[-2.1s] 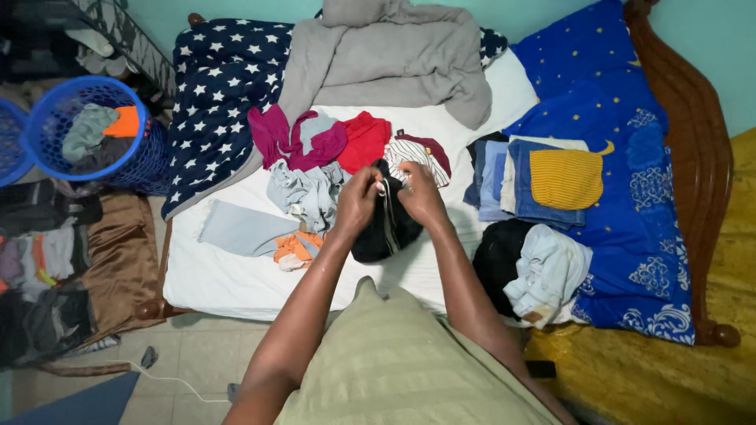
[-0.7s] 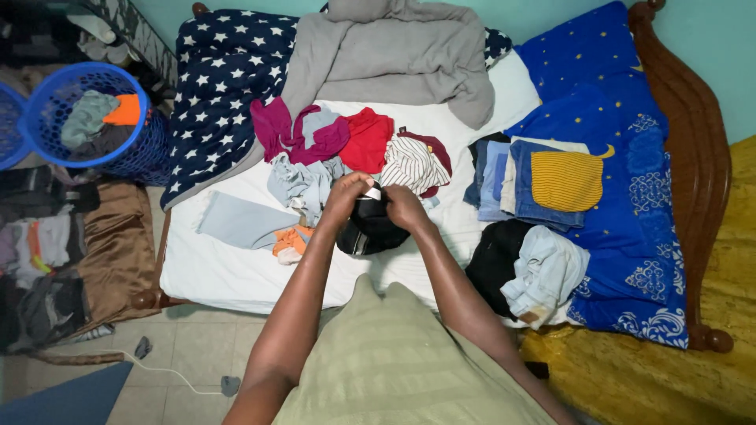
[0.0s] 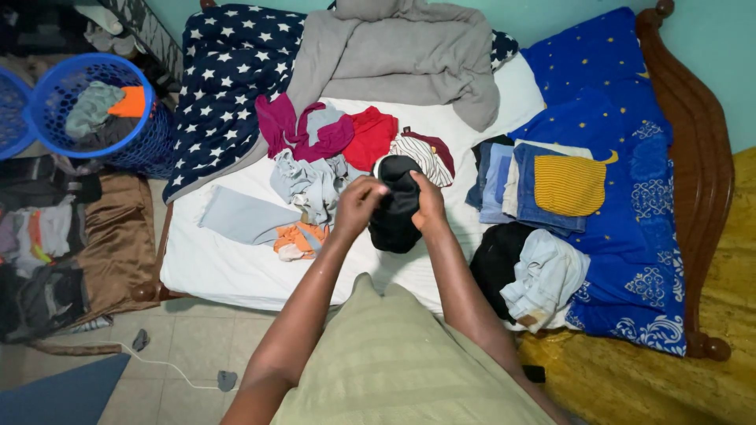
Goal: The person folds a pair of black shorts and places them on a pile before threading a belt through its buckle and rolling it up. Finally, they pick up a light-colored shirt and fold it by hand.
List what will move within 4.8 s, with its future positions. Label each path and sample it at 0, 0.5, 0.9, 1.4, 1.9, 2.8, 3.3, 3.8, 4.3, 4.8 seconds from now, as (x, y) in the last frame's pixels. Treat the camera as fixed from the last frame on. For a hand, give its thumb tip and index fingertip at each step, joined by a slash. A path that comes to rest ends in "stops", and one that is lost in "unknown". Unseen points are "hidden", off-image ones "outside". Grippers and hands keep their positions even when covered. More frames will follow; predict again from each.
black shorts with white stripes: (397, 205) (395, 208) (387, 211) (381, 210) (387, 212) (383, 213) (389, 219) (381, 215) (377, 218) (384, 212)
left hand: (381, 189)/(384, 189) (373, 195)/(375, 191) (366, 175)/(368, 174) (357, 169)/(359, 165) (368, 189)/(372, 190) (354, 183)/(354, 182) (391, 200)/(381, 192) (363, 174)/(367, 176) (364, 180)/(367, 175) (365, 182)/(361, 177)
right hand: (414, 171)/(406, 172) (419, 174)/(410, 173) (410, 178)/(421, 171) (402, 176)/(396, 179) (418, 170)/(412, 167) (414, 176)/(407, 170) (417, 168)/(411, 169) (403, 180)/(408, 179) (385, 198)/(387, 195) (414, 175)/(409, 170)

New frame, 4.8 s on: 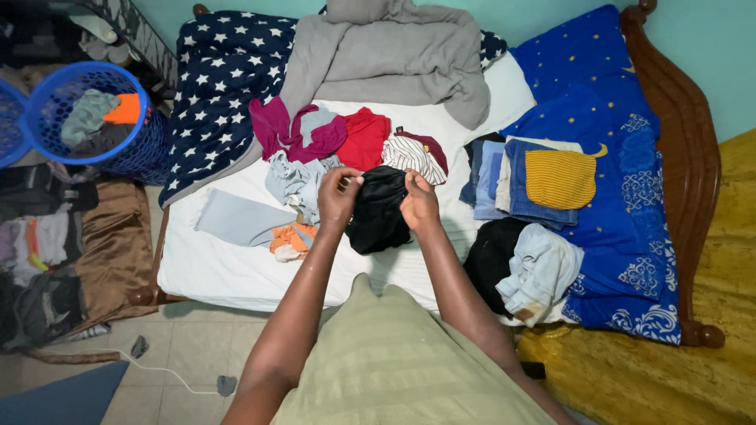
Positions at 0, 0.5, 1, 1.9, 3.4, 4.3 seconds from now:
left hand: (360, 180)/(356, 176) (372, 201)/(362, 189) (365, 187)/(364, 180) (369, 173)/(370, 180) (361, 172)/(365, 182) (379, 189)/(368, 172)
right hand: (409, 173)/(404, 169) (408, 174)/(403, 169) (404, 176)/(407, 171) (408, 167)/(402, 161) (393, 177)/(397, 178) (402, 177)/(398, 169)

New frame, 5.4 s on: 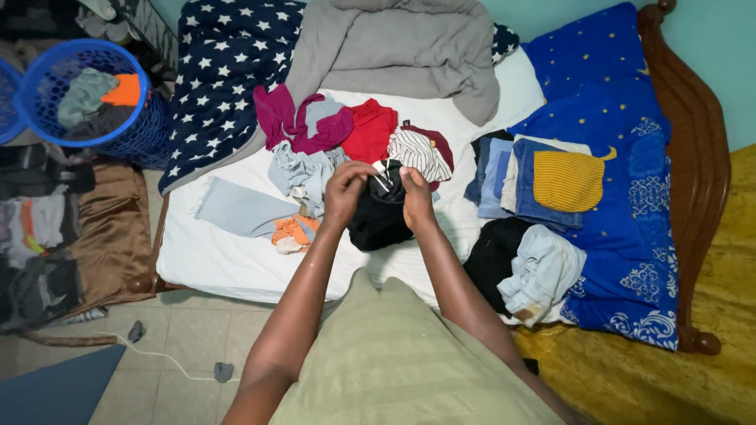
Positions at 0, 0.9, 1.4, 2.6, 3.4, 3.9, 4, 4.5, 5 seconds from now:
black shorts with white stripes: (379, 210) (380, 209) (391, 199) (392, 183) (393, 200) (398, 186) (398, 186) (382, 220) (385, 221)
left hand: (362, 178)/(371, 172) (370, 174)/(369, 152) (372, 172)/(378, 173) (398, 199)/(382, 172) (377, 192)/(358, 178) (394, 217)/(384, 182) (382, 205)/(383, 185) (381, 181)/(386, 173) (365, 194)/(363, 184)
right hand: (403, 168)/(397, 172) (396, 179)/(392, 175) (421, 163)/(413, 152) (410, 168)/(402, 170) (417, 169)/(405, 170) (418, 172)/(401, 174) (416, 174)/(398, 175) (389, 193)/(392, 158) (398, 210)/(400, 193)

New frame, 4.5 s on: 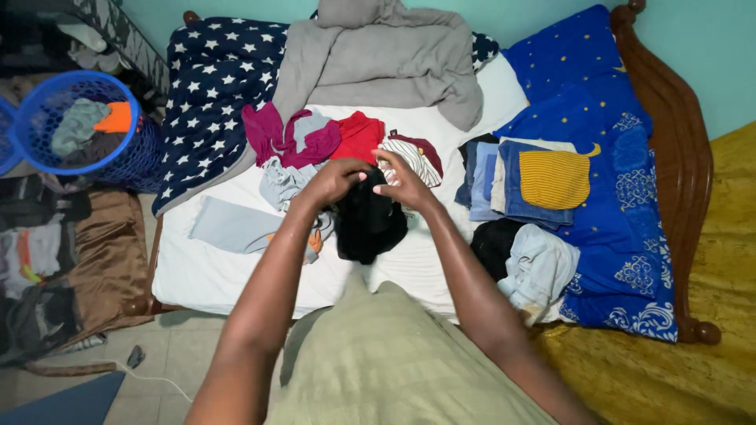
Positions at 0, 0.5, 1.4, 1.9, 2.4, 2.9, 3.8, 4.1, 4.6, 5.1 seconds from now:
black shorts with white stripes: (369, 216) (373, 218) (375, 218) (375, 218) (370, 216) (368, 216) (371, 216) (372, 210) (376, 200) (396, 166)
left hand: (366, 178)/(371, 170) (351, 192)/(349, 183) (324, 223)/(311, 211) (325, 224)/(316, 214) (369, 195)/(361, 197) (378, 198)/(366, 189) (340, 202)/(344, 190) (347, 183)/(323, 153) (359, 180)/(357, 166) (390, 202)/(383, 173)
right hand: (375, 190)/(375, 155) (385, 206)/(386, 190) (440, 188)/(449, 174) (441, 186)/(449, 178) (378, 201)/(386, 195) (380, 211)/(378, 199) (387, 208)/(387, 185) (388, 198)/(388, 183) (391, 194)/(389, 175) (411, 153)/(412, 142)

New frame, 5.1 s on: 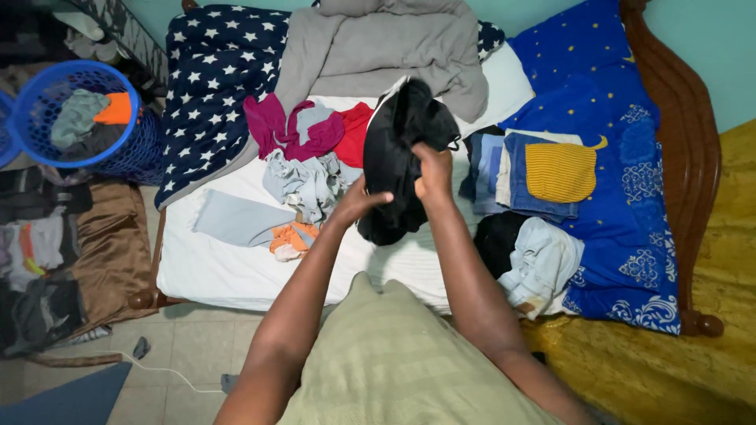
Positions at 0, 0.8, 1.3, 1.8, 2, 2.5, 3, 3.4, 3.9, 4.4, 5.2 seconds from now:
black shorts with white stripes: (398, 159) (384, 185) (382, 184) (391, 193) (395, 180) (389, 179) (377, 184) (384, 181) (379, 190) (381, 199) (382, 187)
left hand: (392, 196)/(385, 166) (370, 176)/(373, 158) (370, 159)/(346, 147) (357, 162)/(361, 161) (344, 154)/(355, 146) (349, 163)/(361, 156) (353, 163)/(366, 154) (340, 155)/(353, 146) (355, 162)/(358, 149) (354, 167)/(351, 156) (355, 162)/(358, 157)
right hand: (414, 146)/(414, 135) (414, 162)/(413, 164) (404, 154)/(399, 147) (421, 156)/(419, 153) (445, 146)/(432, 144) (430, 163)/(455, 143) (410, 168)/(416, 184) (435, 153)/(417, 157) (418, 170)/(405, 164) (397, 183)/(392, 177) (411, 159)/(434, 140)

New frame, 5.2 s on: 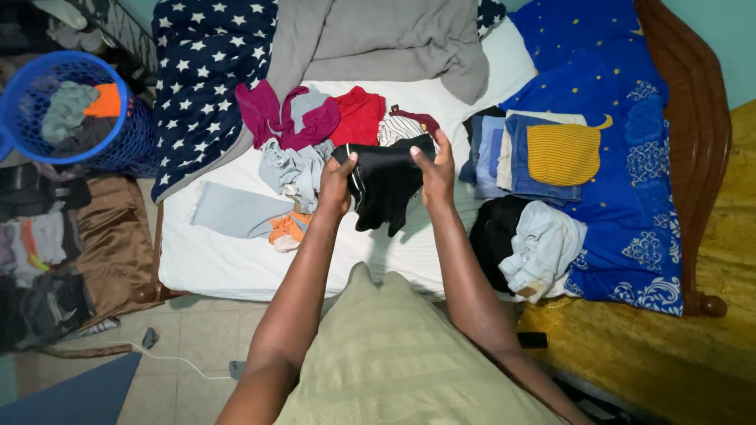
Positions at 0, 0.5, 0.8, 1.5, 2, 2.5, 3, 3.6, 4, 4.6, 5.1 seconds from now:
black shorts with white stripes: (384, 181) (375, 183) (372, 183) (393, 156) (390, 173) (389, 179) (395, 188) (402, 182) (399, 187) (387, 189) (381, 177)
left hand: (355, 155)/(358, 150) (358, 156)/(326, 151) (366, 159)/(331, 136) (397, 191)/(373, 153) (367, 150)/(375, 147) (362, 133)/(380, 146) (349, 183)/(366, 167) (388, 190)/(387, 184) (374, 187)/(380, 178) (372, 187)/(369, 169) (377, 175)/(378, 164)
right hand: (413, 151)/(436, 129) (398, 170)/(407, 158) (381, 186)/(390, 151) (400, 151)/(400, 141) (408, 168)/(429, 148) (407, 198)/(400, 178) (428, 161)/(423, 151) (440, 147)/(426, 145) (452, 150)/(430, 148) (419, 175)/(420, 161) (395, 196)/(415, 144)

